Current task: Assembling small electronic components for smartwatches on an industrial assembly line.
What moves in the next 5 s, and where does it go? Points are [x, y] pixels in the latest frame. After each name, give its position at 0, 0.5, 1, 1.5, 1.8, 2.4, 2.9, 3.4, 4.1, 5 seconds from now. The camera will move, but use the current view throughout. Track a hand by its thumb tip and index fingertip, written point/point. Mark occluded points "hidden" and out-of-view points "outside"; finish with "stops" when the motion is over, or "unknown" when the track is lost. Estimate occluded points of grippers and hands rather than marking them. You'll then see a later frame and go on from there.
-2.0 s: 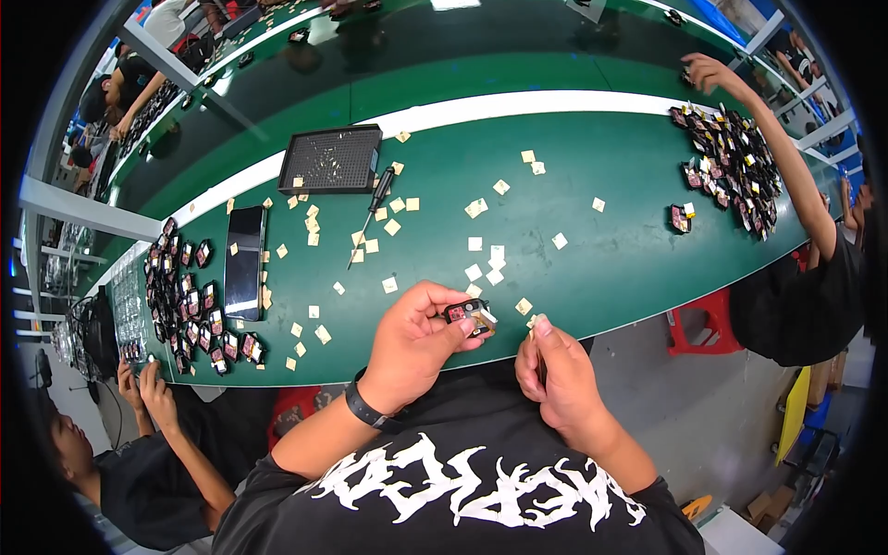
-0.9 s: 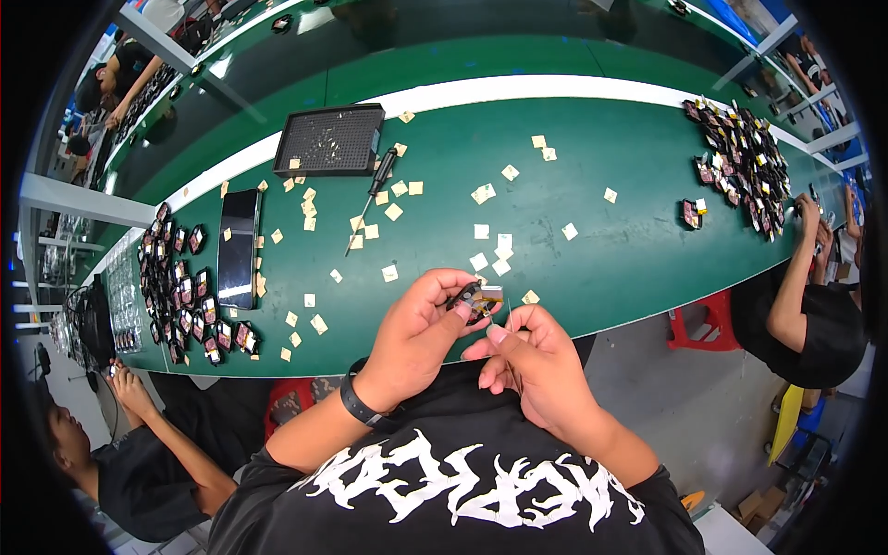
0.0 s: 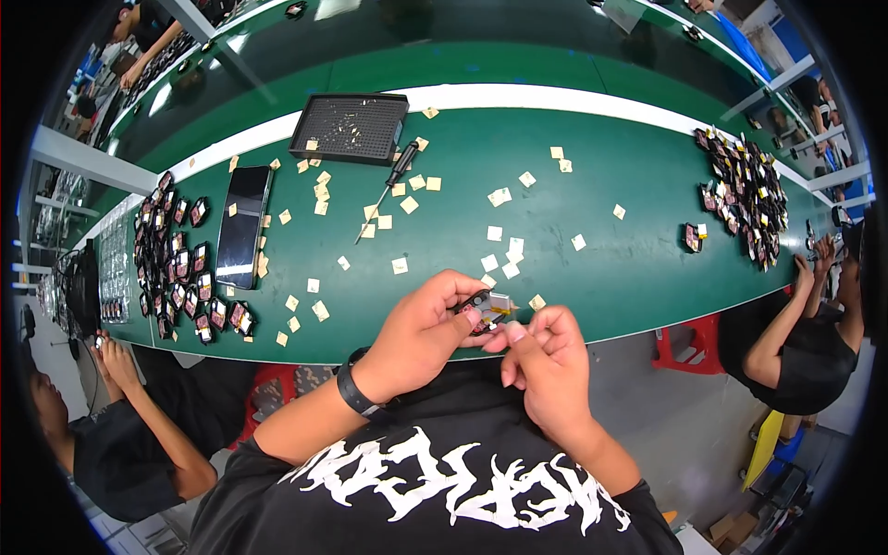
black smartwatch module: [487, 311] [487, 319] [483, 317] [487, 316] [487, 312] [488, 310] [491, 320] [475, 304] [208, 229] [211, 223]
black smartwatch module: [692, 237] [692, 237] [692, 237] [692, 237] [692, 237] [692, 237] [692, 237] [692, 237] [701, 235] [306, 306]
left hand: [478, 313]/[489, 291] [485, 320]/[495, 305] [481, 329]/[497, 306] [479, 328]/[494, 307] [480, 325]/[495, 298] [480, 327]/[493, 299] [479, 332]/[496, 309] [476, 316]/[484, 284] [207, 240]/[194, 220] [303, 329]/[312, 271]
right hand: [514, 325]/[530, 331] [512, 328]/[514, 317] [499, 327]/[499, 314] [498, 317]/[504, 319] [494, 325]/[505, 316] [497, 323]/[503, 313] [506, 316]/[518, 311] [560, 291]/[563, 288] [692, 228]/[709, 216] [384, 280]/[388, 275]

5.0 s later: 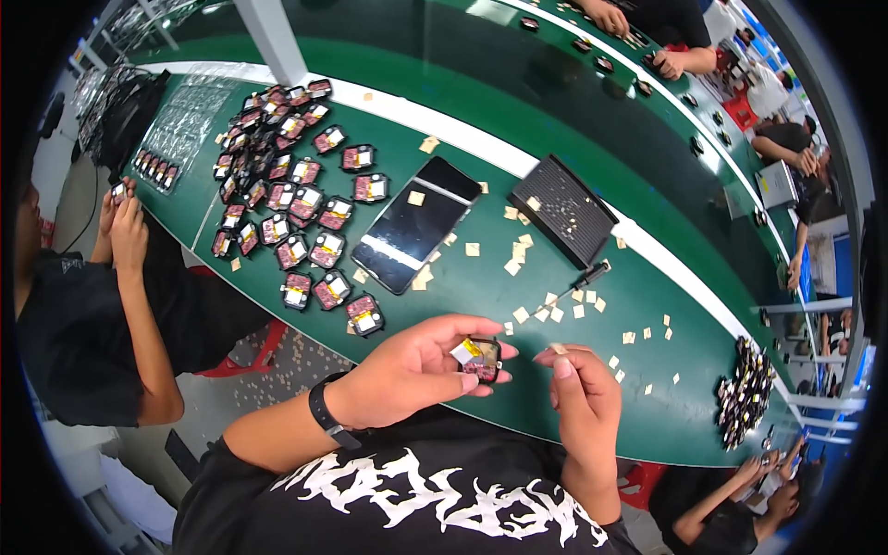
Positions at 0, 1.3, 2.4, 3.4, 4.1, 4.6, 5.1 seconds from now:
black smartwatch module: [477, 358] [564, 414] [546, 414] [544, 426] [514, 381] [396, 222] [322, 168]
black smartwatch module: hidden hidden hidden hidden hidden [707, 435] [667, 442]
left hand: [472, 380]/[500, 330] [542, 419]/[578, 389] [529, 419]/[558, 390] [514, 430]/[560, 405] [505, 389]/[522, 363] [392, 238]/[388, 203] [327, 169]/[320, 149]
right hand: [555, 371]/[551, 364] [561, 434]/[566, 437] [551, 426]/[553, 425] [535, 425]/[549, 422] [711, 422]/[720, 428] [708, 428]/[714, 431] [667, 437]/[678, 435]

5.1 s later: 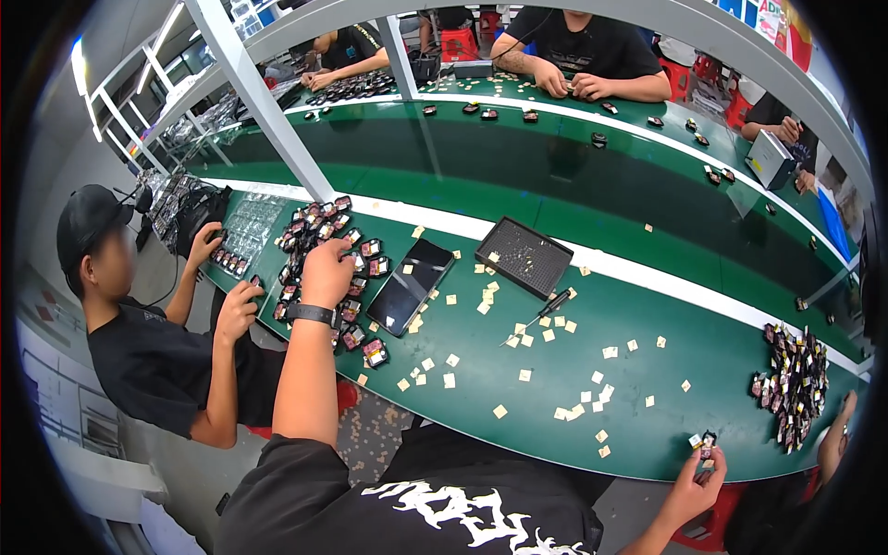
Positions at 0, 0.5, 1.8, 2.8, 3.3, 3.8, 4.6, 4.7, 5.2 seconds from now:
black smartwatch module: [705, 461] [627, 434] [555, 426] [551, 446] [552, 441] [551, 436] stops
small tan backing paper square: hidden hidden [563, 434] [562, 435] [598, 439] [603, 448] [582, 453] [579, 444] [607, 425]
left hand: [352, 259]/[347, 246] [462, 339]/[473, 319] [550, 436]/[559, 415] [538, 456]/[571, 396] [549, 446]/[560, 443] [547, 441]/[557, 434] [548, 431]/[563, 422] [549, 435]/[565, 424] [548, 440]/[564, 426]
right hand: [703, 455]/[716, 450] [614, 450]/[636, 436] [561, 442]/[566, 445] [553, 455]/[560, 434] [575, 456]/[578, 443] [579, 448]/[586, 434] [567, 446]/[573, 441] [570, 439]/[575, 435] [570, 436]/[580, 440]

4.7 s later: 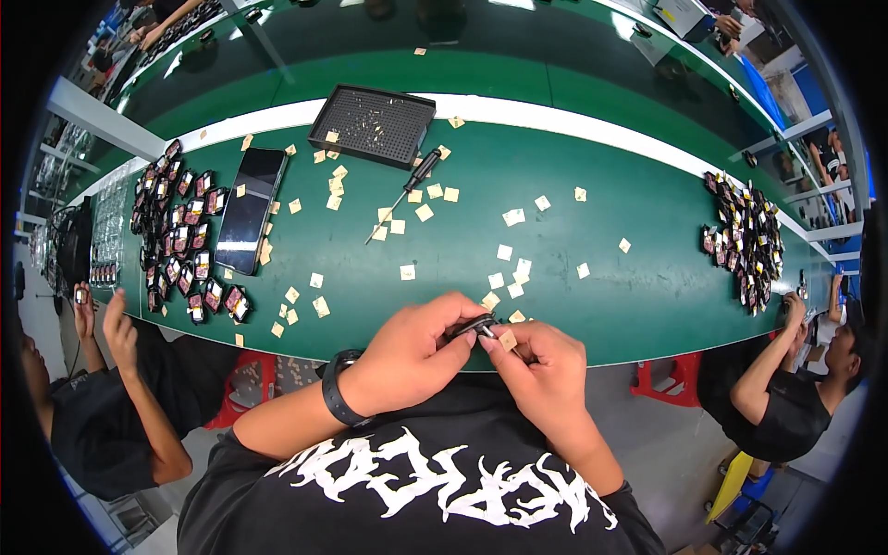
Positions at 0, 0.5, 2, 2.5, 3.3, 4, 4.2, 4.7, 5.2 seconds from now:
black smartwatch module: [470, 329] [474, 334] [465, 319] [473, 326] [358, 297] [190, 246] hidden hidden hidden
black smartwatch module: hidden hidden hidden hidden [715, 248] [689, 264] [678, 271] [471, 319] [467, 324]
small tan backing paper square: [508, 340] [537, 308] hidden [550, 340] hidden hidden hidden hidden hidden
left hand: [465, 339]/[481, 320] [465, 346]/[480, 323] [456, 332]/[480, 294] [453, 345]/[489, 302] [360, 313]/[355, 279] [197, 244]/[185, 237] [175, 249]/[176, 252] [460, 318]/[477, 280] [469, 333]/[469, 304]
right hand: [493, 340]/[498, 333] [493, 332]/[507, 336] [519, 357]/[520, 330] [566, 350]/[584, 357] [717, 261]/[713, 241] [694, 284]/[697, 273] [681, 286]/[684, 277] [506, 338]/[501, 324] [521, 338]/[518, 318]

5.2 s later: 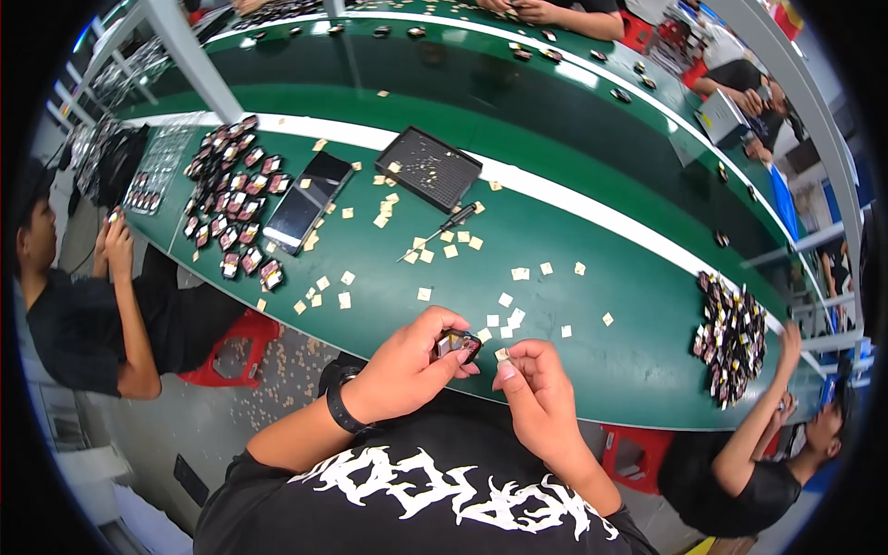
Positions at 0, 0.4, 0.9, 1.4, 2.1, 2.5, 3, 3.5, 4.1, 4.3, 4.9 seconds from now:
black smartwatch module: [459, 347] [431, 347] [398, 329] [432, 341] [455, 342] [434, 344] [424, 347] [428, 346] [434, 352] [432, 362] [417, 341]
thin metal tweezers: hidden hidden [422, 377] [457, 383] [481, 393] [468, 389] hidden hidden hidden hidden hidden
small tan backing paper square: hidden hidden hidden hidden hidden hidden [446, 374] [473, 379] [484, 375] [494, 353] [519, 379]
left hand: [459, 354]/[465, 331] [435, 357]/[454, 334] [389, 342]/[398, 332] [423, 350]/[441, 333] [439, 351]/[463, 335] [426, 357]/[442, 349] [413, 362]/[440, 360] [420, 351]/[436, 356] [419, 357]/[445, 344] [419, 371]/[447, 364] [415, 350]/[434, 342]
right hand: [500, 367]/[501, 352] [453, 361]/[445, 337] [413, 369]/[407, 355] [459, 389]/[465, 377] [469, 364]/[470, 367] [453, 368]/[459, 367] [428, 377]/[438, 353] [439, 367]/[447, 367] [436, 367]/[447, 356] [435, 366]/[461, 358] [626, 373]/[634, 373]

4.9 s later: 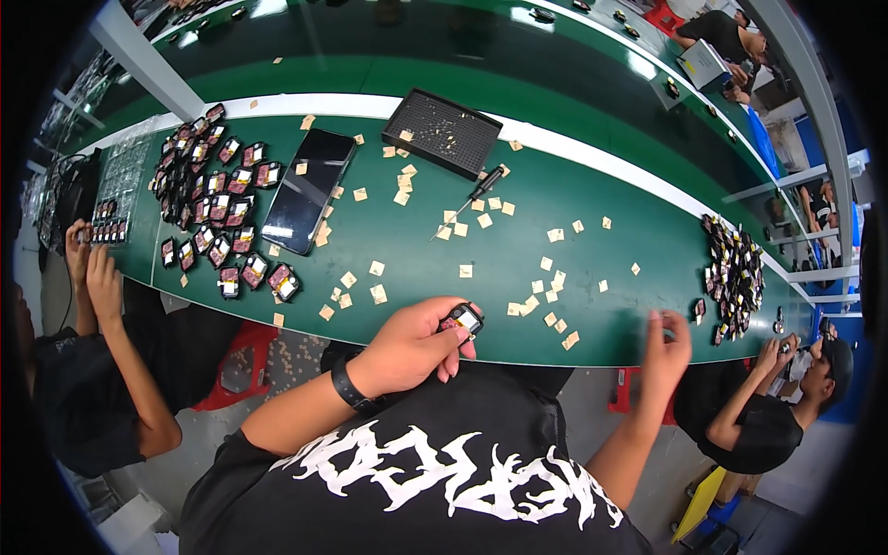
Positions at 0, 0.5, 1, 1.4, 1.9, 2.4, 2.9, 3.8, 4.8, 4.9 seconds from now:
black smartwatch module: [463, 321] [470, 344] [452, 390] [449, 420] [440, 433] [436, 414] [455, 395] [461, 408] [431, 393] [428, 391]
black smartwatch module: [699, 311] [698, 311] [674, 319] [595, 313] stops
thin metal tweezers: hidden hidden hidden hidden hidden hidden [493, 421] [484, 430] [611, 340] [614, 337]
left hand: [466, 331]/[480, 318] [474, 350]/[492, 332] [460, 392]/[472, 390] [446, 443]/[477, 407] [431, 445]/[466, 408] [405, 435]/[464, 380] [426, 413]/[484, 356] [432, 420]/[492, 372] [416, 403]/[441, 381] [414, 401]/[438, 380]
right hand: [653, 316]/[658, 315] [692, 302]/[706, 298] [663, 307]/[684, 302] [585, 308]/[609, 295] [560, 371]/[568, 371] [498, 425]/[506, 412] [505, 418]/[502, 409] [499, 430]/[499, 420] [598, 347]/[601, 336] [606, 342]/[610, 330]

